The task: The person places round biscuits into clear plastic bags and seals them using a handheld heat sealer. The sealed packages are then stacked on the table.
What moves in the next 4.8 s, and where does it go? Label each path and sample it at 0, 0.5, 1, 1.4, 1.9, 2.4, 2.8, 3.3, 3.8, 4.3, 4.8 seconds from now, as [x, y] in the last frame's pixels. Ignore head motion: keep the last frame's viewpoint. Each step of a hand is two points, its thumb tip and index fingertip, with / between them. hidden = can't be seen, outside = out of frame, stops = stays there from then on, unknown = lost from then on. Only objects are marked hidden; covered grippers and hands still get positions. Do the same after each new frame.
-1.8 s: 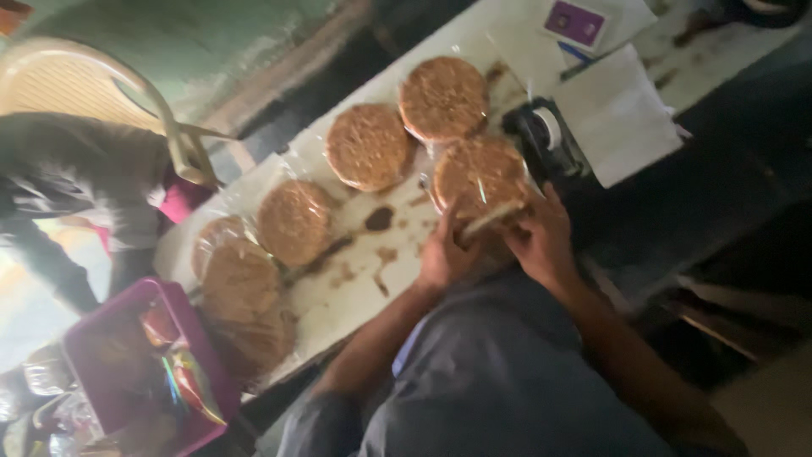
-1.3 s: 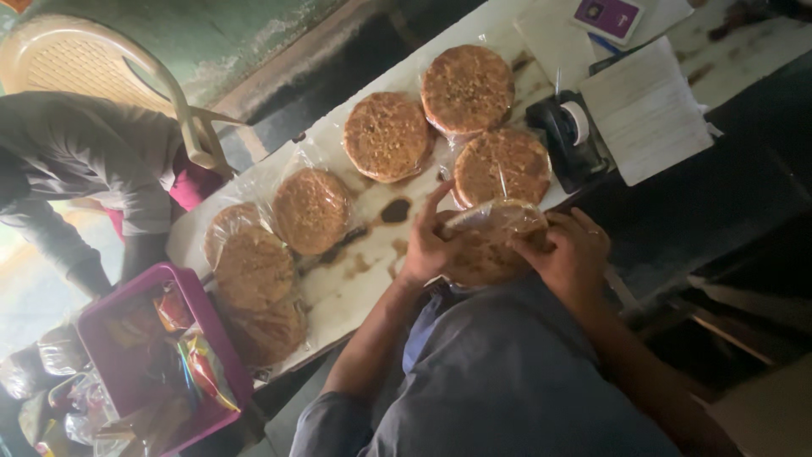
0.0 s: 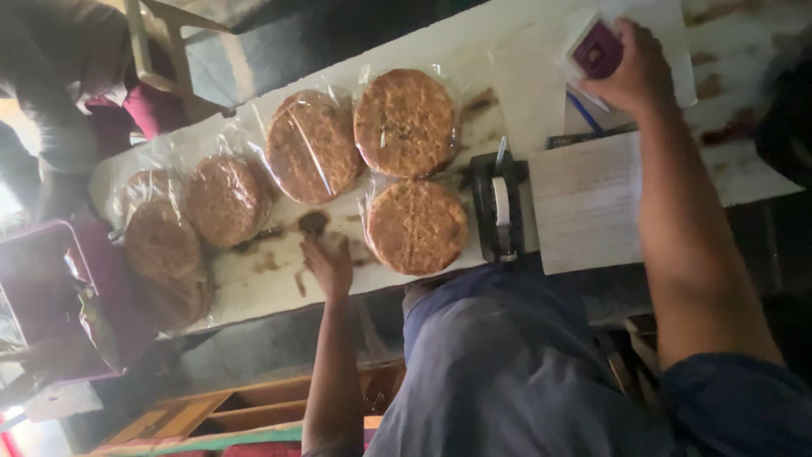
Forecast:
small purple and white box: [595, 51] [617, 54] [642, 58] [633, 66] hidden hidden hidden hidden hidden hidden hidden
folded white paper with handwriting: [641, 44] [641, 44] [635, 40] [626, 41] [623, 42] [628, 41] [606, 25] [624, 8] outside [613, 9] [622, 1]
left hand: [348, 235]/[310, 225] [367, 259]/[315, 233] [364, 260]/[309, 233] [365, 264]/[310, 236] [366, 266]/[312, 239] [363, 267]/[313, 239] [359, 267]/[306, 241] [387, 265]/[335, 233] [369, 252]/[322, 218] [357, 254]/[318, 221] [354, 253]/[317, 221]
right hand: [580, 85]/[620, 17] [694, 89]/[691, 92] [624, 60]/[664, 32] [619, 78]/[654, 50] [596, 89]/[595, 78] [595, 86]/[620, 59] [580, 69]/[618, 29] [434, 36]/outside [610, 48]/[633, 21] [615, 42]/[615, 25] [582, 51]/[629, 20]

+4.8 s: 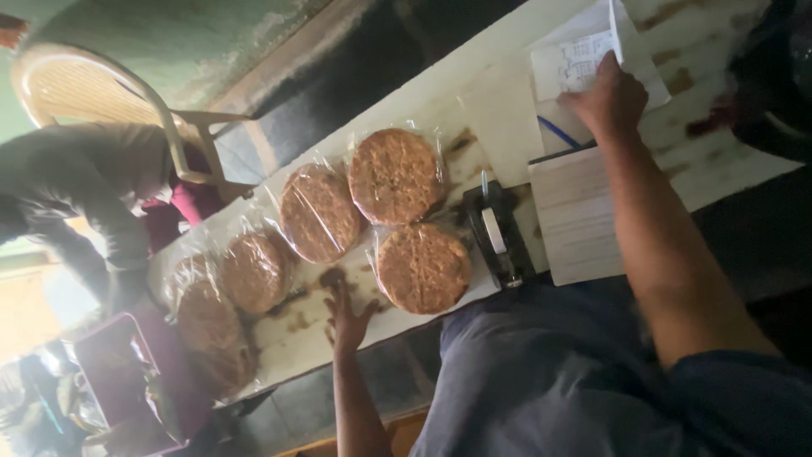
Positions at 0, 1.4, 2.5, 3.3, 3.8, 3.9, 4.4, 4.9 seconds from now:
small round biscuit in clear bag: [254, 272] [254, 272] [260, 441] [299, 427] outside outside [270, 456] [289, 455]
left hand: [379, 303]/[341, 277] [254, 285]/[268, 282] [249, 448]/[253, 414] [276, 453]/[277, 422] outside outside outside outside

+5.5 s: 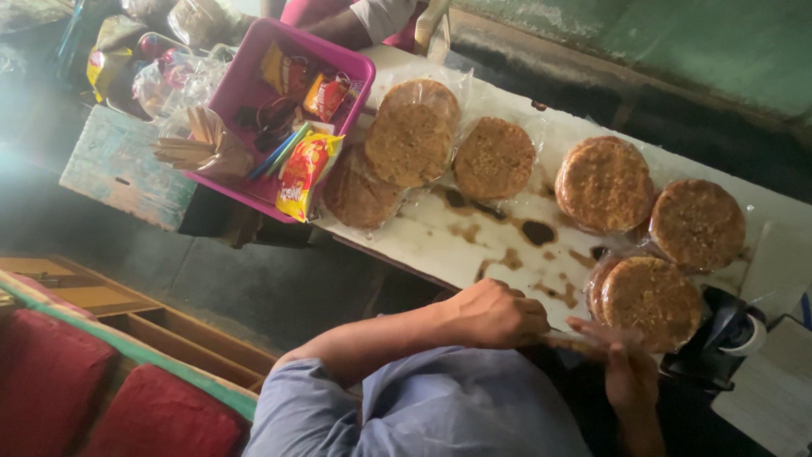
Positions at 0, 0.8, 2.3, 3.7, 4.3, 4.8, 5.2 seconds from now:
small round biscuit in clear bag: [571, 344] [549, 339] [569, 343] [526, 365] [558, 372] [641, 352] [666, 375]
left hand: [536, 341]/[537, 329] [529, 334]/[530, 323] [541, 343]/[559, 316] [505, 367]/[532, 362] [572, 367]/[590, 344] [647, 358]/[668, 345] [653, 372]/[668, 360]
right hand: [619, 343]/[594, 338] [536, 336]/[552, 304] [573, 351]/[577, 346] [517, 359]/[522, 318] [544, 365]/[557, 331] [593, 345]/[632, 346] [717, 385]/[712, 390]

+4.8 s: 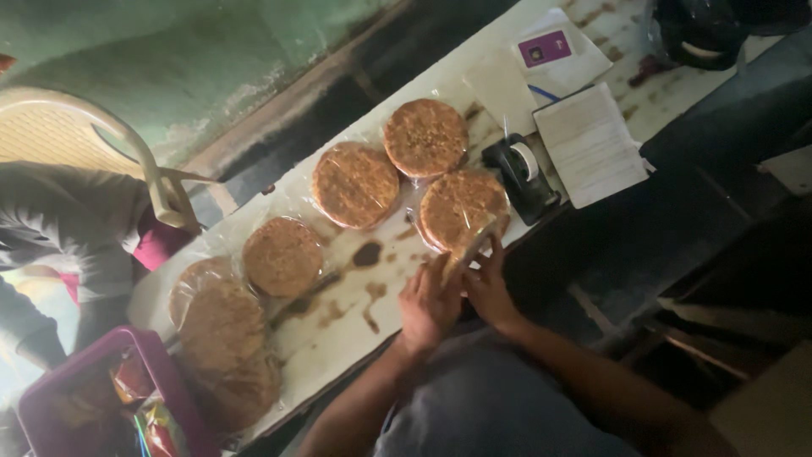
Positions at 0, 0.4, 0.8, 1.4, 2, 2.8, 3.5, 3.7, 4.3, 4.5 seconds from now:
small round biscuit in clear bag: [469, 253] [477, 266] [507, 271] [504, 269] [482, 266] [484, 233] [482, 242] [484, 253] [485, 275] [438, 256]
left hand: [457, 272]/[450, 254] [475, 269]/[467, 255] [513, 273]/[514, 255] [511, 270]/[512, 253] [468, 255]/[456, 227] [506, 246]/[450, 213] [492, 264]/[458, 227] [490, 273]/[455, 231] [474, 286]/[444, 238] [443, 258]/[432, 235]
right hand: [463, 271]/[478, 240] [545, 183]/[551, 185] [550, 176]/[547, 169] [553, 191]/[555, 189] [562, 191]/[564, 189] [500, 241]/[493, 231] [488, 256]/[490, 247] [488, 263]/[493, 253] [494, 277]/[524, 265] [505, 264]/[526, 258]

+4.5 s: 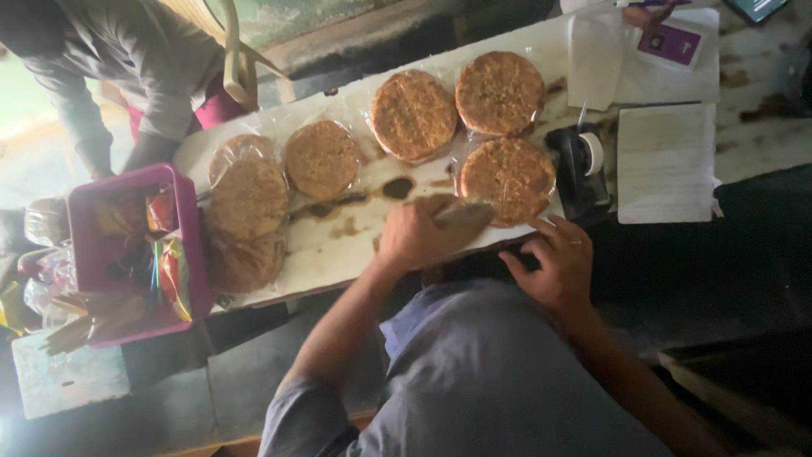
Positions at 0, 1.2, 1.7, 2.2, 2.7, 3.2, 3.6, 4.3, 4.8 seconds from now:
small round biscuit in clear bag: [453, 221] [412, 200] [396, 213] stops
small round biscuit in clear bag: [322, 160] [322, 160] [322, 160] [322, 160] [299, 181] [307, 177] [310, 206] [369, 257] [392, 265]
left hand: [454, 222]/[454, 196] [429, 255]/[431, 224] [410, 166]/[380, 130] [420, 151]/[394, 113] [337, 180]/[313, 162] [348, 169]/[342, 142] [350, 218]/[336, 186] [344, 252]/[356, 247] [360, 270]/[372, 248]
right hand: [508, 251]/[530, 254] [458, 250]/[465, 236] [414, 258]/[410, 228] [422, 253]/[425, 229] [405, 264]/[401, 231] [405, 258]/[411, 244] [381, 199]/[380, 184] [402, 211]/[402, 198] [440, 232]/[435, 219]

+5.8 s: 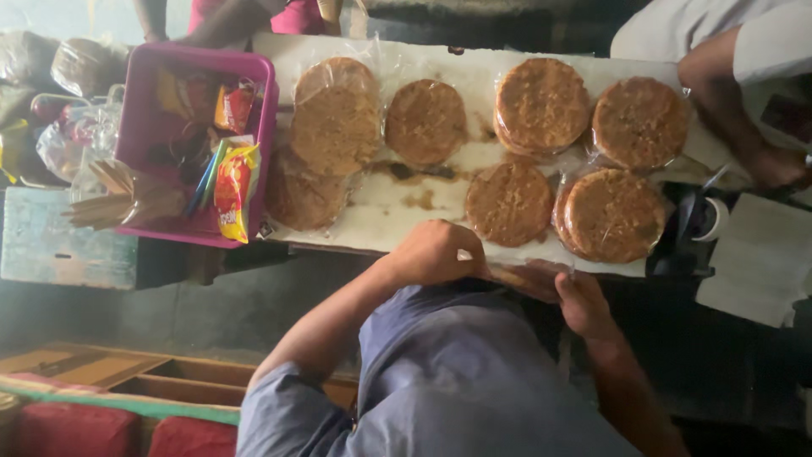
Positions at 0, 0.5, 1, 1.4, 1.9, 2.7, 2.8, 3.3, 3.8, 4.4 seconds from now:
small round biscuit in clear bag: [520, 278] [523, 290] [526, 295] [493, 319] [515, 297] [483, 285] [484, 285] [530, 305] [618, 235] [640, 247]
left hand: [487, 275]/[487, 256] [494, 294]/[484, 287] [518, 307]/[528, 303] [504, 296]/[516, 284] [506, 300]/[516, 278] [461, 279]/[472, 268] [464, 281]/[476, 274] [522, 302]/[547, 299] [627, 256]/[638, 232] [645, 252]/[650, 233]
right hand: [562, 274]/[532, 266] [583, 286]/[561, 280] [514, 314]/[531, 270] [513, 347]/[508, 320] [528, 304]/[539, 306] [495, 274]/[507, 258] [493, 279]/[497, 260] [531, 302]/[502, 251] [617, 239]/[627, 215] [669, 243]/[684, 243]

